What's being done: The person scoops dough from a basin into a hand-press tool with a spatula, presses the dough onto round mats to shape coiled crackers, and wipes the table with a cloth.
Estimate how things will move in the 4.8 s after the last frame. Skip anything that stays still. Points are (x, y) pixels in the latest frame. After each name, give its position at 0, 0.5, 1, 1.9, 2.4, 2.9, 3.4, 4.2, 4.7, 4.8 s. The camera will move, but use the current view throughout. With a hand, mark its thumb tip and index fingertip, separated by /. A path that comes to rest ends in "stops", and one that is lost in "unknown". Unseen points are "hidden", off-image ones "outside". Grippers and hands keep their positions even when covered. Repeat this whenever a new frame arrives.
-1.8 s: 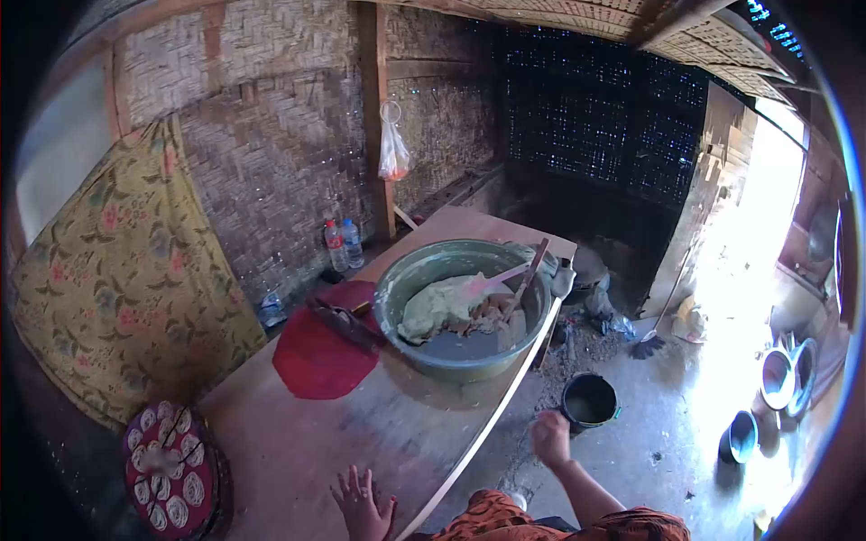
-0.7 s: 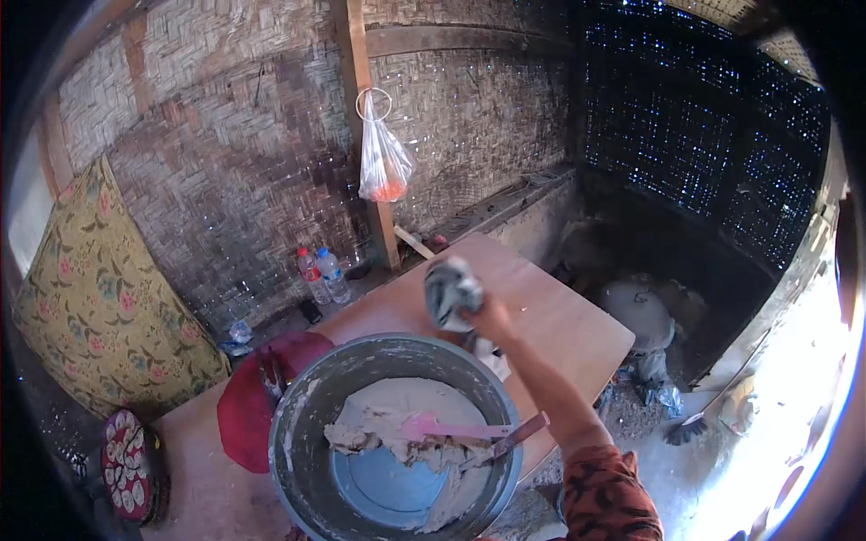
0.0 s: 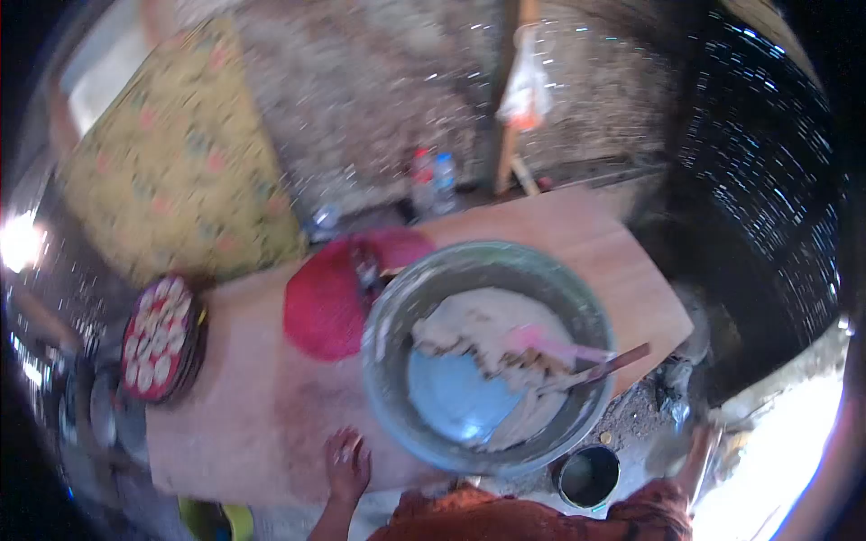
grey cloth: (509, 398) outside (210, 422) (165, 434) (373, 530) (205, 458) outside outside (689, 408) (723, 350)
left hand: (366, 453)/(359, 438) (359, 518)/(355, 502) outside (130, 480)/(129, 470) (185, 468)/(183, 460) (189, 468)/(185, 454) (183, 469)/(177, 457) (326, 469)/(323, 447) (340, 457)/(337, 439) (337, 458)/(333, 438)
right hand: (684, 426)/(692, 426) outside/(434, 512) (203, 403)/(199, 364) (165, 426)/(160, 394) (422, 538)/(445, 528) (199, 472)/(186, 456) outside outside (675, 437)/(713, 420) (714, 378)/(749, 368)

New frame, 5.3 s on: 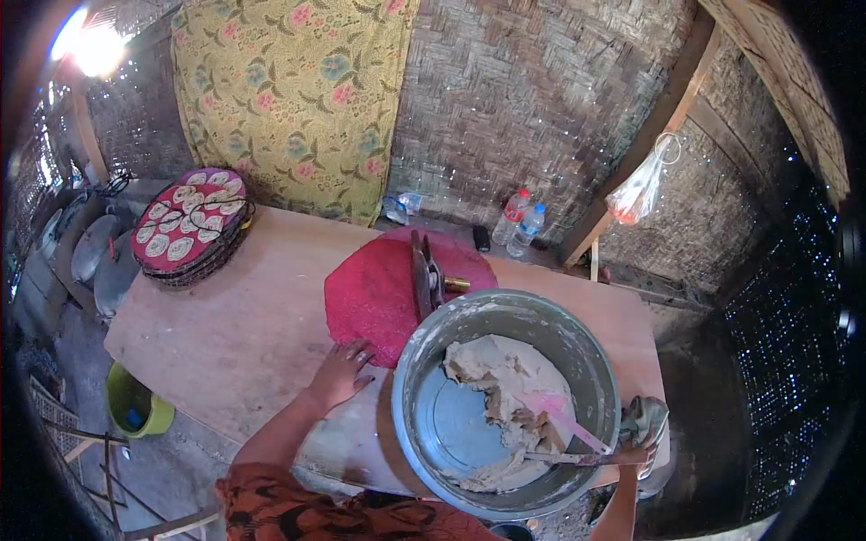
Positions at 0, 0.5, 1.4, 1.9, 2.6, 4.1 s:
red round mat: (372, 304) (372, 299) (317, 293) (311, 274) (297, 255) (297, 255)
purple round mat: (460, 264) (460, 264) (460, 264) (460, 264) (397, 293) (260, 373)
press barrel with brass tube and wooden handles: (434, 281) (434, 281) (434, 281) (401, 298) (471, 326) (239, 368)
wooden press plunger with white piston: (421, 280) (421, 280) (421, 280) (389, 288) (498, 318) (253, 361)
left hand: (373, 379)/(373, 352) (374, 350)/(368, 347) (318, 360)/(314, 330) (275, 293)/(281, 291) (353, 340)/(360, 338) (182, 241)/(187, 266)
right hand: (622, 444)/(653, 428) (607, 516)/(634, 512) (341, 448)/(363, 436) (342, 327)/(386, 306) (317, 394)/(399, 365) (231, 378)/(219, 406)

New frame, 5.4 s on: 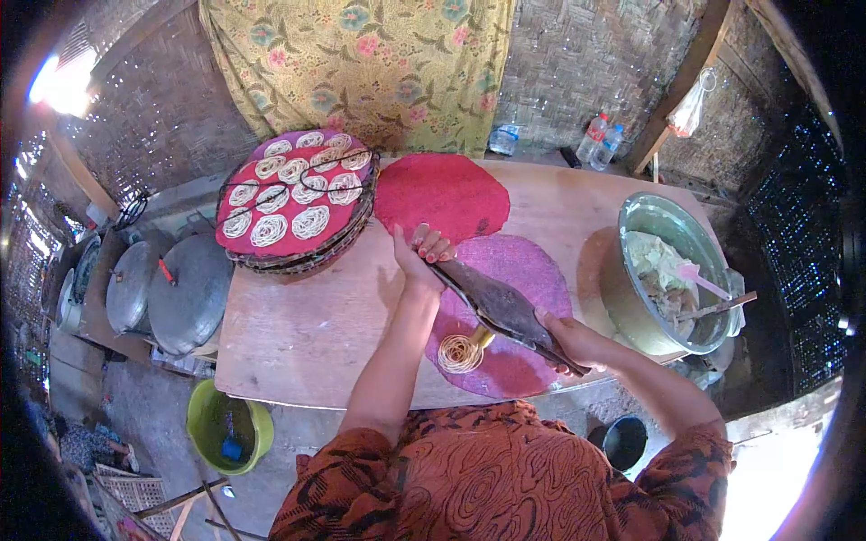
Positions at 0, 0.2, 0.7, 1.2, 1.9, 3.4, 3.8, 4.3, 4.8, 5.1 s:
press barrel with brass tube and wooden handles: (490, 325) (492, 315) (488, 308) (508, 293) (516, 291) (537, 270) (557, 237) (710, 162) (592, 266) (593, 274)
wooden press plunger with white piston: (505, 308) (507, 294) (502, 289) (522, 279) (534, 278) (633, 292) (713, 256) (679, 210) (603, 297) (602, 296)
brown flat spatula: (717, 307) (717, 307) (717, 307) (717, 307) (717, 307) (717, 307) (717, 307) (701, 311) (698, 313) (687, 319)
left hand: (393, 221)/(414, 245) (409, 212)/(439, 221) (472, 301)/(484, 321) (461, 344)/(460, 333) (457, 335)/(461, 328) (562, 306)/(566, 296) (567, 251)/(570, 235) (680, 152)/(672, 139) (585, 269)/(558, 256) (580, 279)/(556, 261)
right hand: (540, 311)/(547, 358) (546, 308)/(545, 347) (542, 304)/(536, 341) (556, 299)/(547, 333) (570, 303)/(559, 340) (617, 193)/(630, 152) (764, 235)/(763, 237) (728, 286)/(734, 278) (737, 303)/(735, 296) (725, 310)/(721, 310)

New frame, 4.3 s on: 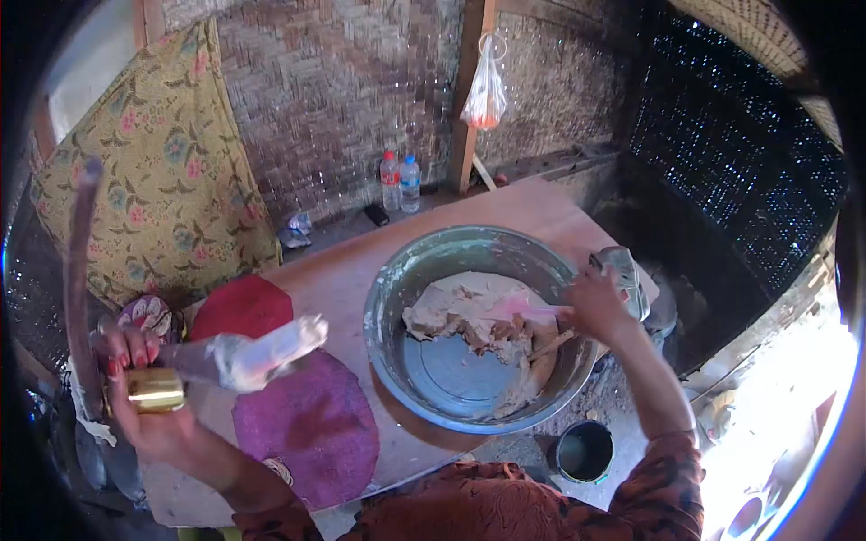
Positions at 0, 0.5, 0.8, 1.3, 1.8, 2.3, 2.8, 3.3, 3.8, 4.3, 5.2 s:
press barrel with brass tube and wooden handles: (101, 385) (223, 429) (232, 436) (236, 438) (271, 395) (489, 247) (491, 232) (494, 223) (475, 219) (477, 221) (472, 210)
wooden press plunger with white piston: (244, 362) (320, 424) (321, 423) (327, 416) (338, 363) (370, 277) (350, 273) (363, 276) (411, 288) (449, 297) (442, 281)
brown flat spatula: (558, 338) (554, 343) (544, 354) (534, 399) (514, 360) (569, 247) (497, 247) (517, 227) (533, 227) (538, 238) (493, 262)
left hand: (113, 368)/(117, 348) (250, 419)/(229, 411) (253, 428)/(225, 418) (248, 429)/(224, 414) (306, 356)/(262, 333) (504, 271)/(494, 218) (493, 235)/(475, 197) (513, 230)/(497, 195) (504, 233)/(486, 195) (509, 239)/(484, 208) (489, 215)/(482, 193)
right hand: (564, 312)/(575, 293) (590, 326)/(586, 315) (572, 343)/(571, 341) (558, 379)/(550, 376) (570, 333)/(552, 328) (675, 243)/(652, 230) (595, 285)/(582, 260) (637, 266)/(623, 233) (672, 270)/(663, 241) (662, 287)/(654, 259) (584, 310)/(583, 273)

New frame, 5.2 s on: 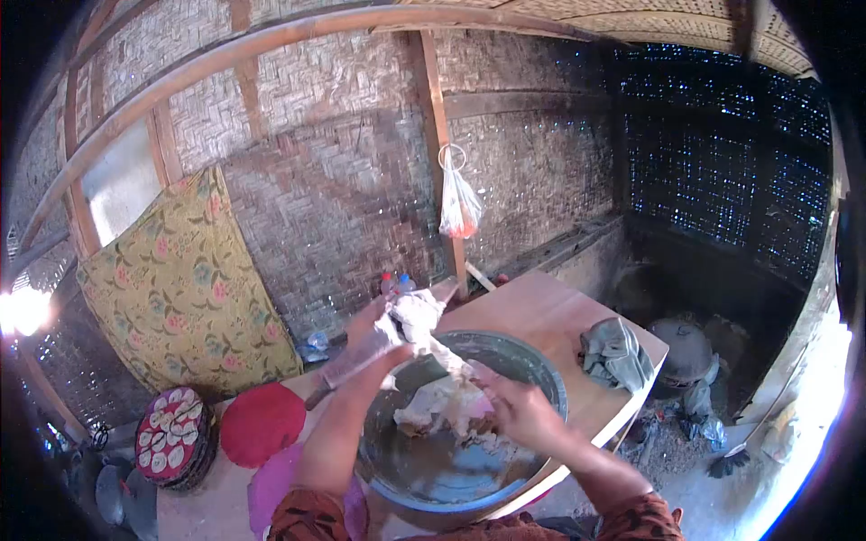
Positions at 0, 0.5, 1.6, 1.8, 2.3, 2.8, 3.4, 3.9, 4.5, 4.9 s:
press barrel with brass tube and wooden handles: (403, 322) (378, 307) (297, 445) (265, 457) (258, 500) (226, 525) (224, 511) (224, 498) (242, 516) (237, 513)
wooden press plunger with white piston: (383, 381) (363, 374) (369, 403) (289, 427) (246, 472) hidden hidden (229, 470) (246, 496) (240, 498)
brown flat spatula: (453, 362) (458, 384) (570, 409) stops
left hand: (416, 325)/(413, 306) (395, 311)/(386, 297) (312, 449)/(313, 425) (280, 463)/(282, 440) (264, 527)/(275, 510) outside/(241, 532) (146, 485)/(152, 430) (180, 418)/(196, 410) (198, 465)/(206, 463) (192, 462)/(199, 461)
right hand: (498, 396)/(482, 364) (508, 407)/(486, 387) (384, 416)/(382, 417) (296, 468)/(305, 406) (256, 519)/(265, 484) unknown

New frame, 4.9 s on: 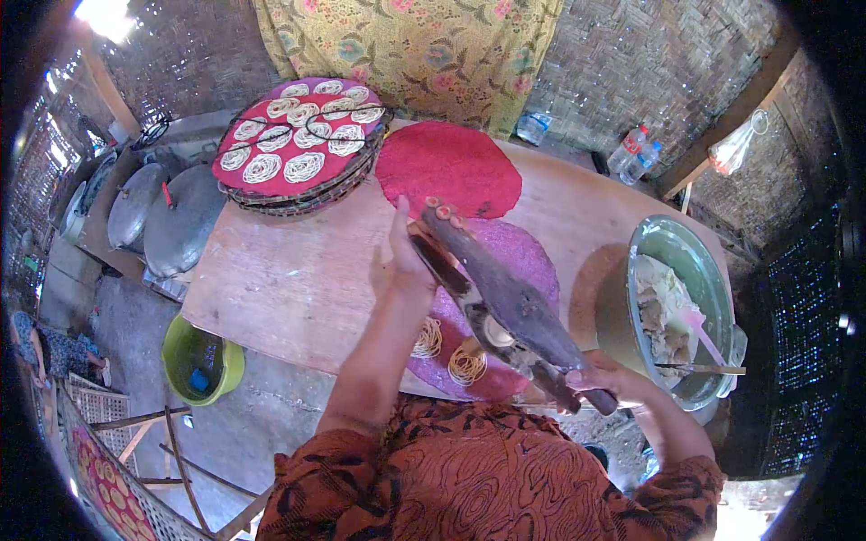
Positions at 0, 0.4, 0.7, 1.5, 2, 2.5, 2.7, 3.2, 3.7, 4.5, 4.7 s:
press barrel with brass tube and wooden handles: (490, 330) (494, 333) (469, 333) (545, 337) (549, 338) (528, 316) (525, 295) (500, 292) (503, 289) (495, 280) (505, 282)
wooden press plunger with white piston: (520, 308) (520, 313) (493, 313) (571, 319) (574, 321) (545, 302) (555, 275) (514, 272) (517, 269) (513, 261) (522, 264)
left hand: (398, 199)/(428, 206) (412, 218)/(441, 227) (393, 215)/(414, 224) (479, 207)/(500, 224) (479, 207)/(502, 223) (458, 181)/(482, 203) (438, 123)/(473, 151) (407, 181)/(424, 196) (395, 176)/(416, 190) (396, 152)/(417, 173) (407, 161)/(428, 177)
right hand: (571, 383)/(553, 388) (566, 376)/(552, 383) (536, 374)/(520, 374) (612, 369)/(595, 396) (610, 375)/(595, 395) (577, 360)/(567, 369) (599, 326)/(566, 353) (559, 292)/(555, 329) (564, 290)/(564, 326) (562, 283)/(543, 322) (568, 277)/(562, 328)

